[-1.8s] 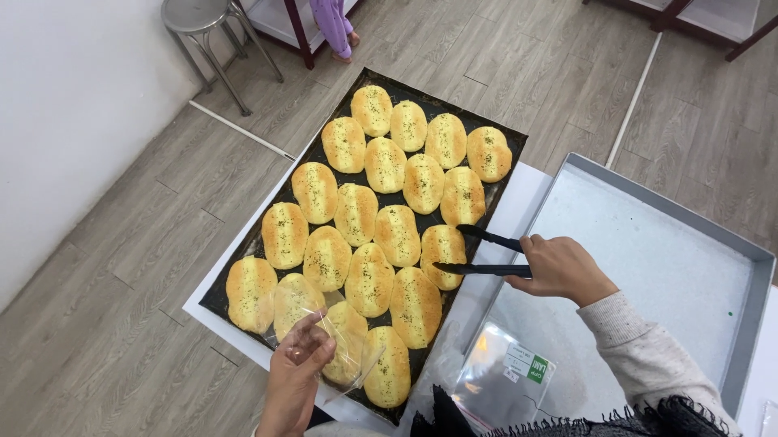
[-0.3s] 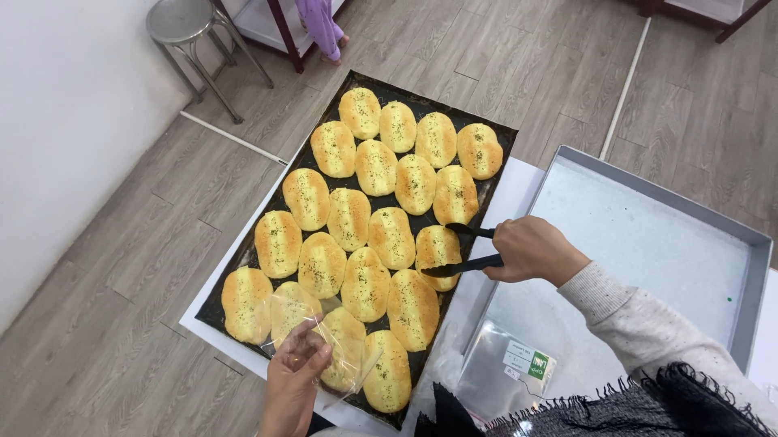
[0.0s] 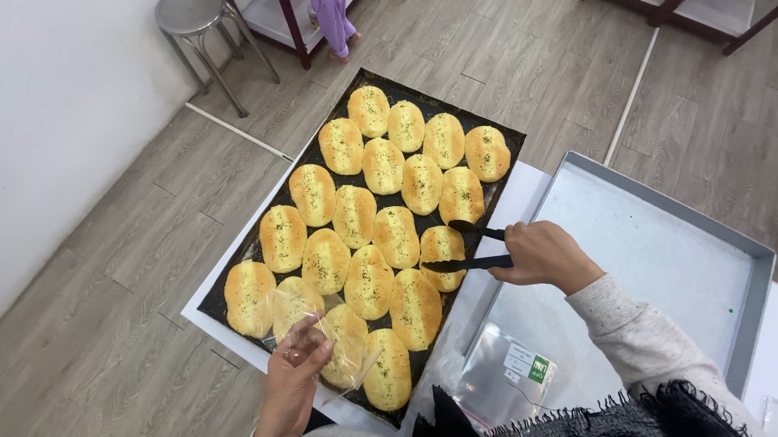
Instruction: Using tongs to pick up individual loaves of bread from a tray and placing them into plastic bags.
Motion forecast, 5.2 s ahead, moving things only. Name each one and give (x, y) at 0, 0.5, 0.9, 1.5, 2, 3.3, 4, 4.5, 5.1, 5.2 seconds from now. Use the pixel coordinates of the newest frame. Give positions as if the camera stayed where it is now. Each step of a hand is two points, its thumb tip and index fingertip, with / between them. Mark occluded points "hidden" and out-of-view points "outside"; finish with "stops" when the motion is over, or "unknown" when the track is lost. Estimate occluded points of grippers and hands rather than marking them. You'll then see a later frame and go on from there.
black tongs: (481, 248) (479, 247) (477, 248) (498, 251) (494, 256) (513, 255) (459, 281) (457, 291) (460, 291) (464, 290)
clear plastic bag: (321, 336) (317, 335) (316, 332) (316, 331) (320, 333) (316, 334) (339, 286) (340, 275) (331, 252) (328, 252)
left hand: (331, 344)/(319, 315) (325, 342)/(315, 314) (324, 340)/(314, 311) (323, 341)/(312, 312) (327, 341)/(315, 312) (323, 340)/(314, 308) (326, 317)/(321, 286) (333, 282)/(334, 255) (344, 271)/(341, 246) (339, 271)/(338, 251)
right hand: (487, 271)/(526, 256) (485, 270)/(523, 255) (485, 269)/(523, 254) (504, 273)/(540, 265) (500, 281)/(529, 256) (514, 256)/(548, 287) (456, 302)/(468, 307) (447, 313)/(465, 313) (454, 317)/(473, 312) (460, 318)/(473, 314)

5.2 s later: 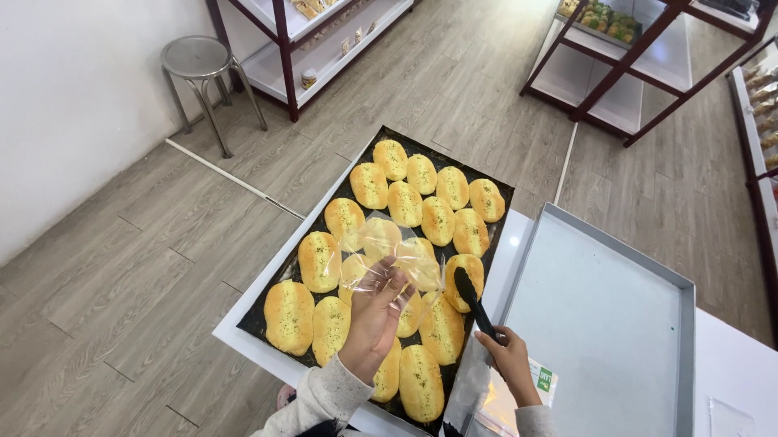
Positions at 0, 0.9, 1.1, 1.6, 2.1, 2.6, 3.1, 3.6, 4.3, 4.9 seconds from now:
black tongs: (477, 308) (473, 308) (498, 317) (527, 382) (536, 393) (530, 390) (528, 387) (520, 387) (518, 380) (505, 375)
oval herb bread loaf: (463, 282) (462, 281) (476, 281) (482, 330) (489, 341) (482, 338) (484, 334) (480, 333) (479, 320) (470, 311)
clear plastic bag: (389, 261) (363, 250) (367, 249) (419, 267) (432, 268) (437, 274) (446, 269) (460, 268) (472, 274) (450, 272)
left hand: (402, 275)/(394, 261) (374, 261)/(365, 253) (372, 258)/(370, 253) (418, 274)/(418, 271) (435, 276)/(436, 275) (438, 282)/(431, 283) (443, 285)/(429, 285) (454, 296)/(446, 287) (457, 303)/(457, 282) (439, 299)/(439, 254)
right hand: (477, 333)/(484, 331) (476, 331)/(482, 328) (504, 341)/(502, 338) (544, 418)/(533, 382) (553, 429)/(545, 387) (547, 425)/(541, 382) (540, 424)/(536, 380) (532, 426)/(530, 378) (522, 414)/(529, 366) (502, 408)/(515, 364)

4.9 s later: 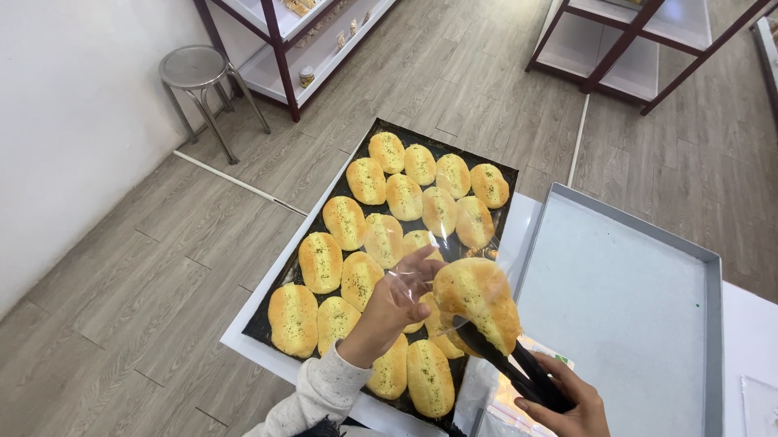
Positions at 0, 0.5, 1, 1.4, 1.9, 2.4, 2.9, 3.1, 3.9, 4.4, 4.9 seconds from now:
black tongs: (517, 370) (499, 355) (491, 359) (484, 364) (492, 379) (534, 383) (554, 391) (551, 385) (573, 392) (561, 383) (554, 392)
oval herb bread loaf: (477, 306) (461, 299) (445, 294) (448, 286) (463, 284) (499, 278) (521, 286) (517, 282) (479, 269) (491, 278) (470, 289)
clear plastic bag: (447, 269) (445, 266) (425, 261) (432, 247) (450, 253) (509, 270) (542, 284) (531, 288) (477, 269) (493, 278) (472, 290)
left hand: (436, 299)/(436, 251) (439, 299)/(442, 270) (427, 282)/(422, 262) (432, 275)/(425, 251) (445, 274)/(435, 258) (505, 316)/(476, 303) (497, 291)/(500, 254) (512, 303)/(506, 270) (456, 276)/(463, 269) (479, 291)/(477, 261) (454, 299)/(457, 288)
right hand: (515, 404)/(527, 357) (505, 393)/(513, 351) (498, 402)/(509, 360) (480, 405)/(488, 375) (481, 415)/(489, 387) (519, 421)/(525, 388) (533, 427)/(540, 394) (531, 423)/(538, 394) outside/(564, 408) (541, 423)/(555, 399) (534, 413)/(563, 405)

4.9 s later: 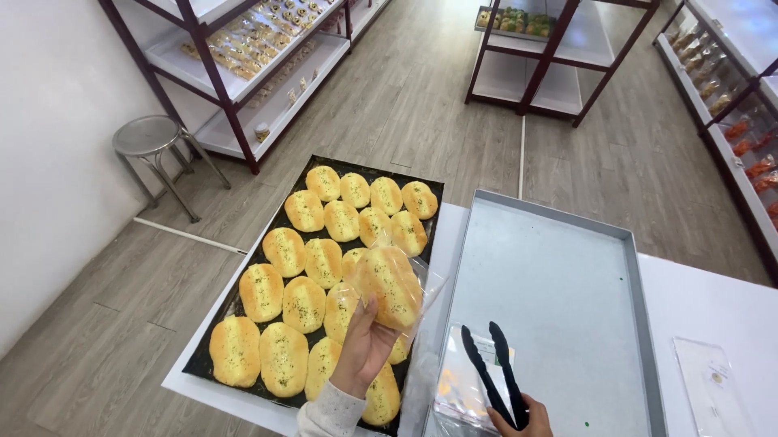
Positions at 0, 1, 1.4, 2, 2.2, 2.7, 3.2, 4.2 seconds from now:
black tongs: (496, 379) (498, 384) (517, 414) stops
oval herb bread loaf: (390, 288) (423, 286) (450, 325) (468, 351) (491, 372) (520, 393) (522, 412) (487, 406)
clear plastic bag: (393, 288) (431, 289) (452, 325) (469, 351) (490, 363) (521, 383) (524, 404) (497, 399)
left hand: (376, 299)/(380, 289) (420, 332)/(416, 277) (442, 372)/(443, 317) (438, 369)/(466, 342) (444, 348)/(466, 340) (472, 353)/(465, 351) (507, 379)/(498, 378) (515, 357)/(503, 357)
right hand: (490, 408)/(519, 396) (483, 407)/(526, 402) (525, 390)/(556, 352) (523, 395)/(524, 391) (537, 376)/(527, 371) (578, 381)/(560, 372) (585, 405)/(570, 399) (484, 411)/(487, 379)

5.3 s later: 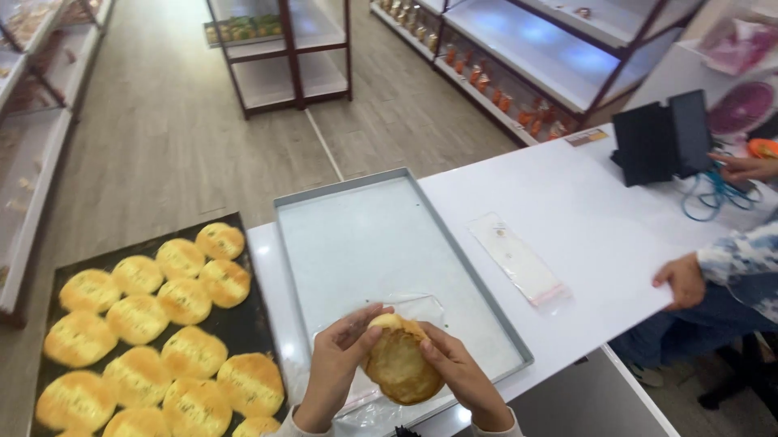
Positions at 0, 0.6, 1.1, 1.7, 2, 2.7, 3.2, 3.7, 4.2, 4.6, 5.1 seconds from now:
oval herb bread loaf: (401, 359) (419, 356) (332, 350) (265, 371) (252, 380) outside outside outside outside outside (384, 383)
clear plastic bag: (401, 350) (422, 346) (335, 338) (265, 359) (254, 368) (208, 429) outside outside outside outside (382, 379)
left hand: (382, 327)/(386, 308) (387, 323)/(390, 314) (293, 332)/(295, 318) (232, 379)/(233, 367) (227, 391)/(232, 362) (230, 392)/(241, 370) (237, 393)/(260, 370) (207, 382)/(259, 366) (240, 385)/(247, 381) (291, 419)/(305, 383) (318, 386)/(335, 379)
right hand: (420, 339)/(395, 328) (414, 388)/(394, 350) (359, 381)/(352, 391) (336, 384)/(336, 378) (337, 385)/(336, 386) (340, 391)/(345, 333) (312, 389)/(310, 364) (324, 389)/(323, 362) (325, 386)/(321, 371) (363, 399)/(358, 394) (405, 365)/(399, 358)

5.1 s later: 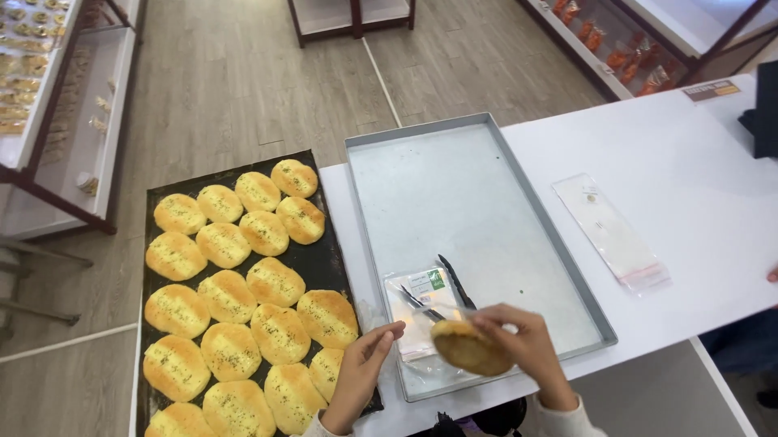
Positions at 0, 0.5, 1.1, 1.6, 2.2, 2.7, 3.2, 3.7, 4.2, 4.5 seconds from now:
black tongs: (444, 297) (444, 297) (444, 297) (444, 297) (446, 309) (477, 306) (515, 322) (501, 323) (467, 337) (461, 328)
oval herb bread loaf: (470, 347) (400, 211) (384, 186) (378, 174) stops
clear plastic bag: (467, 342) (401, 211) (385, 186) (380, 175) stops
left hand: (392, 335)/(405, 328) (328, 379)/(341, 373) (317, 408)/(326, 401) unknown
right hand: (476, 326)/(470, 317) (417, 226)/(409, 221) (410, 198)/(404, 201) (428, 222)/(423, 213) (445, 327)/(481, 293) (467, 305)/(483, 297) (501, 320)/(513, 310) (490, 324)/(499, 316) (457, 338)/(462, 327) (450, 332)/(456, 319)

